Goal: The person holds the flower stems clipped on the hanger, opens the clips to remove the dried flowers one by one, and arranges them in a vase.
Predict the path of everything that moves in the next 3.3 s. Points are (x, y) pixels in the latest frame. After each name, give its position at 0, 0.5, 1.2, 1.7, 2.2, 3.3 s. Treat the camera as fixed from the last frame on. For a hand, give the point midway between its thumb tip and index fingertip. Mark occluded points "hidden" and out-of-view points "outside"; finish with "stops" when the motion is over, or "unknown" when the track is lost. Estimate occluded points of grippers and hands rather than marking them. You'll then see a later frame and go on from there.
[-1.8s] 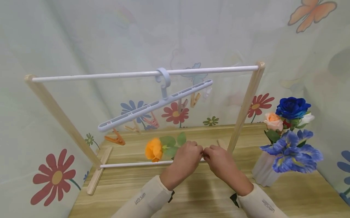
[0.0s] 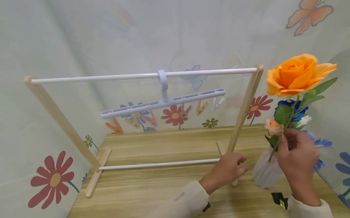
orange rose with leafy stem: (298, 91) (331, 81) (331, 82) (317, 96) (310, 108) hidden
left hand: (241, 163) (257, 159) (265, 156) (262, 156) (262, 157) unknown
right hand: (278, 133) (296, 124) (299, 123) (289, 130) (288, 130) unknown

